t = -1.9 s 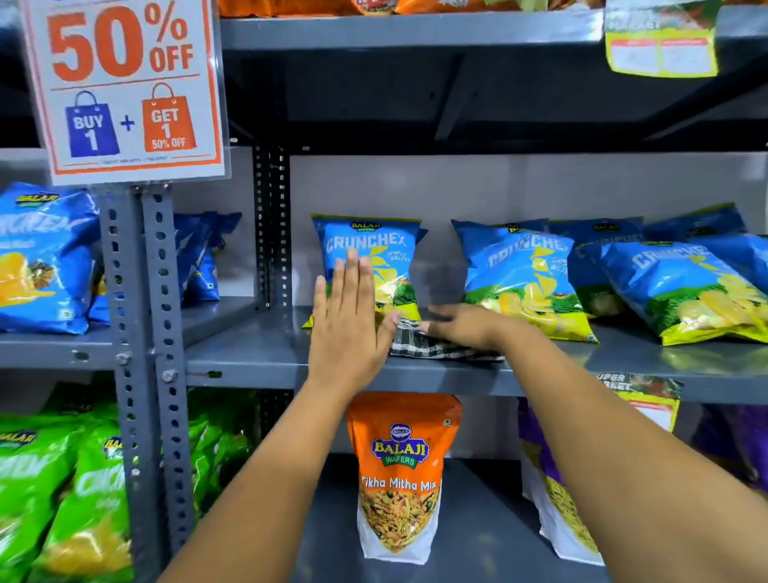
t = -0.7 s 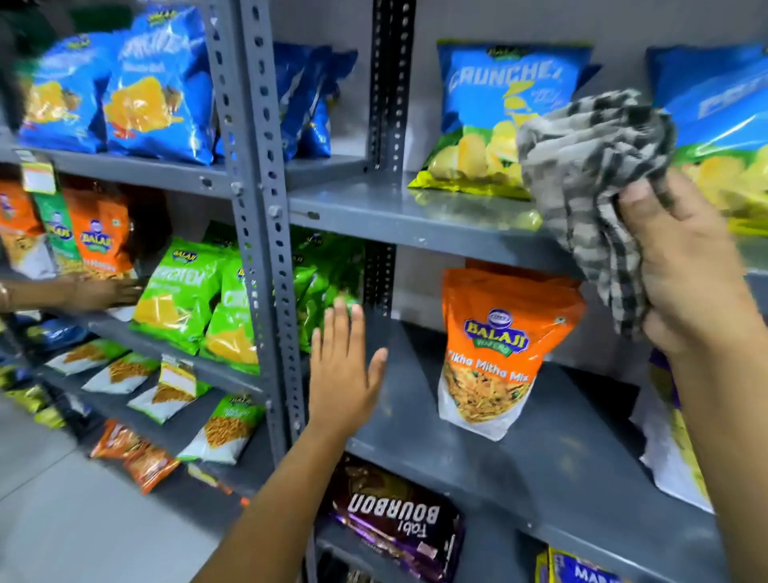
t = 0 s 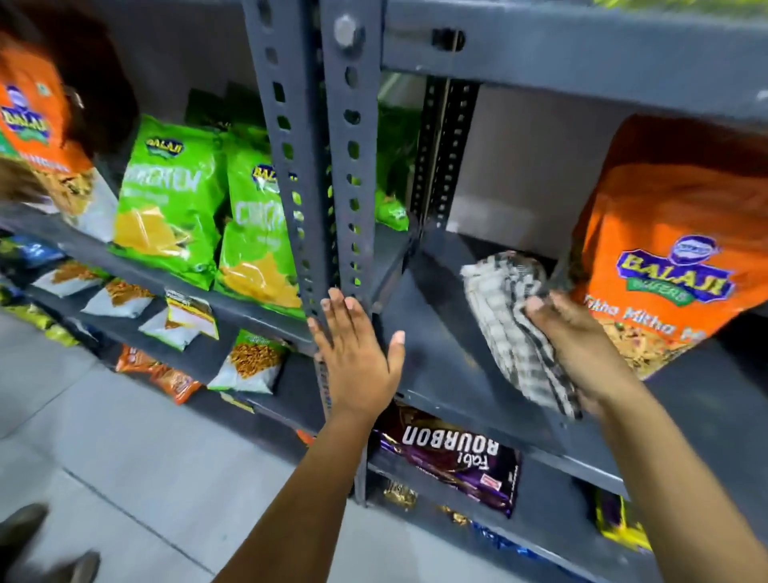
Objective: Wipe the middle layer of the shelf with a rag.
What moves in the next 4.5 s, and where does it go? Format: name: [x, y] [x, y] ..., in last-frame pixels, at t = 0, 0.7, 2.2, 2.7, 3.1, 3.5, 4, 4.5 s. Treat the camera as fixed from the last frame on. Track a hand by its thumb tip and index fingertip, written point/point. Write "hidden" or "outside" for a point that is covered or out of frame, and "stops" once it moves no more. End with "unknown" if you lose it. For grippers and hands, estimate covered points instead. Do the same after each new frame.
black and white checkered rag: [518, 327] [460, 257] [484, 394] [484, 403] [435, 382] [580, 422] [615, 453] [715, 490]
left hand: [395, 323]/[345, 287] [376, 328]/[347, 295] [371, 330]/[341, 299] [372, 338]/[345, 303] [373, 341]/[343, 299] [369, 343]/[346, 300] [370, 349]/[342, 302] [521, 388]/[501, 337]
right hand: [516, 292]/[501, 297] [454, 272]/[456, 256] [519, 381]/[480, 395] [526, 403]/[492, 412] [439, 415]/[413, 364] [590, 457]/[583, 413] [619, 481]/[620, 424] [711, 526]/[708, 467]

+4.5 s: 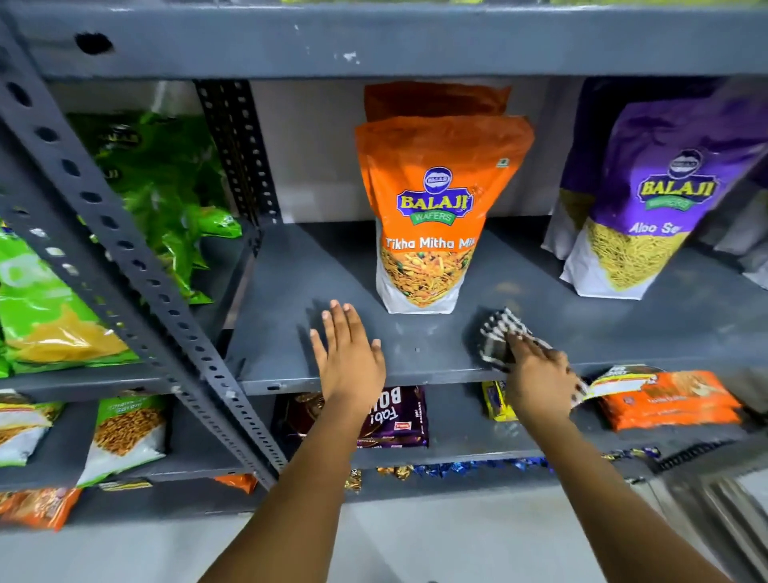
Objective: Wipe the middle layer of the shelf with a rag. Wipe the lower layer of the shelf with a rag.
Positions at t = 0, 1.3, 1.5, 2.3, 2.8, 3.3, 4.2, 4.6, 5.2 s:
black and white checkered rag: [518, 346] [501, 271] [518, 303] [556, 305] [559, 346] [516, 345] [550, 338] [615, 343] [719, 288]
left hand: [372, 334]/[342, 299] [388, 320]/[355, 304] [384, 321]/[356, 303] [386, 320]/[357, 303] [381, 323]/[356, 305] [382, 323]/[355, 304] [382, 332]/[356, 314] [553, 330]/[516, 304] [570, 304]/[543, 284]
right hand: [522, 371]/[512, 333] [479, 275]/[474, 257] [507, 310]/[495, 299] [581, 312]/[561, 307] [562, 362]/[544, 350] [519, 347]/[503, 327] [552, 343]/[541, 333] [619, 351]/[601, 344] [741, 284]/[716, 277]

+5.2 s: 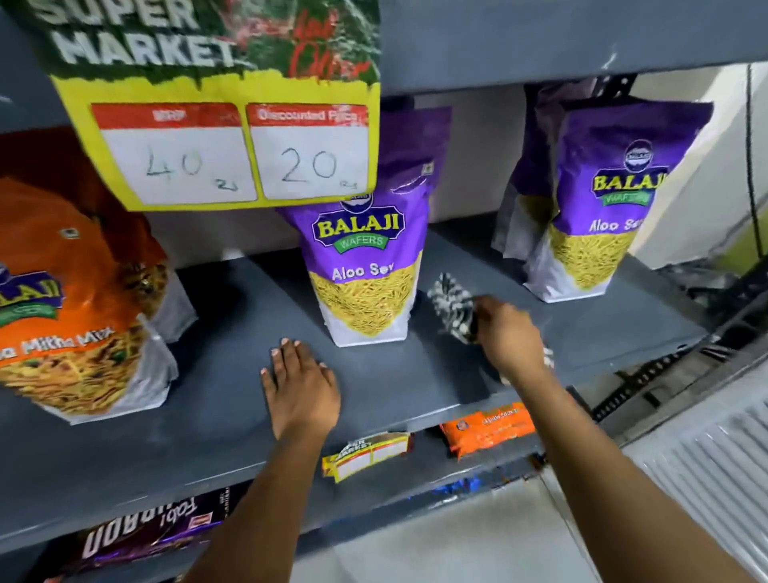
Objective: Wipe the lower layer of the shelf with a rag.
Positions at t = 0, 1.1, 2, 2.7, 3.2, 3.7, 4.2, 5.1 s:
black and white checkered rag: [470, 317] [514, 353] [581, 328] [632, 327] [457, 380] [376, 405] [290, 414] outside
left hand: [317, 362]/[293, 339] [318, 363]/[294, 339] [317, 365]/[294, 342] [317, 362]/[294, 336] [293, 395]/[280, 359] [142, 497]/[161, 425] outside outside
right hand: [484, 312]/[471, 303] [514, 362]/[511, 357] [595, 329]/[585, 333] [610, 334]/[608, 314] [426, 395]/[439, 365] [338, 410]/[363, 382] [254, 422]/[280, 390] outside

